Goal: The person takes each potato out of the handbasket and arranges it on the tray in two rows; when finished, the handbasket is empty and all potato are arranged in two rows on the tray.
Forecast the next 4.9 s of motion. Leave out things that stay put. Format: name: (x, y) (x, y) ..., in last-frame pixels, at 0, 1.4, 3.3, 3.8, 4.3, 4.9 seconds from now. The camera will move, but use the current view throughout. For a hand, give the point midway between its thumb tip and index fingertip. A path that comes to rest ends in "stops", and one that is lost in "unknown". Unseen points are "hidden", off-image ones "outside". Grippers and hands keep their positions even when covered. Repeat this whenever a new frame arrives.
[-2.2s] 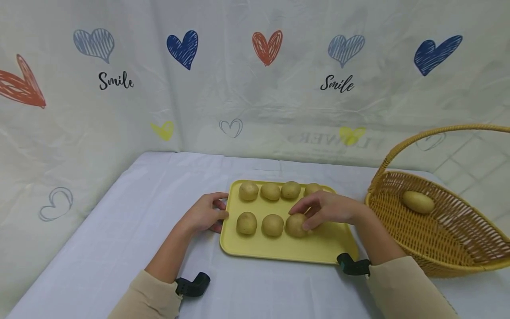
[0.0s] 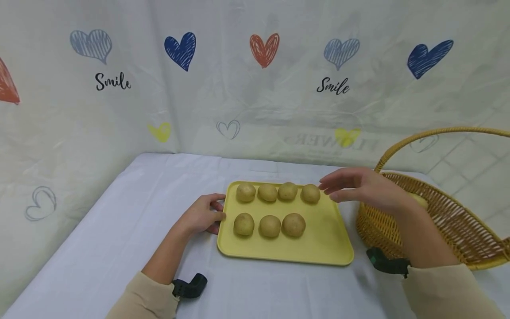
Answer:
oval potato: (415, 200) (415, 200) hidden (411, 202) (408, 200) (404, 199)
right hand: (332, 191) (388, 184) unknown

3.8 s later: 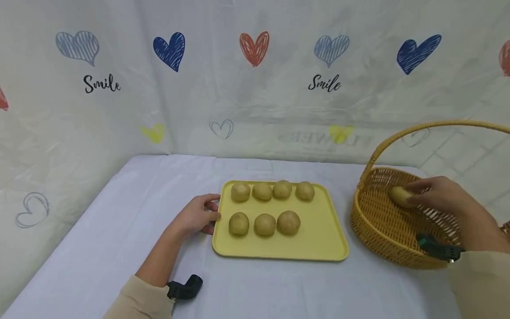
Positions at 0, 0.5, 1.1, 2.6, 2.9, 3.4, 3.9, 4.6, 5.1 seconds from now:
oval potato: (403, 197) (400, 195) (396, 194) (394, 177) (393, 178) (390, 180) (385, 184) (377, 192) (361, 199)

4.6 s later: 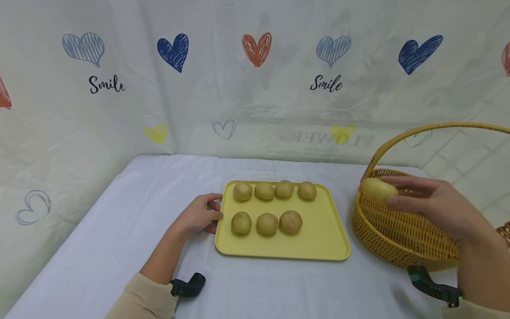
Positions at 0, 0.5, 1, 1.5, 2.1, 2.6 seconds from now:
oval potato: (379, 191) (363, 198) (342, 206) (320, 215) (315, 220) (315, 221)
right hand: (392, 190) (375, 197) (353, 204) (327, 213) (320, 218) (323, 220)

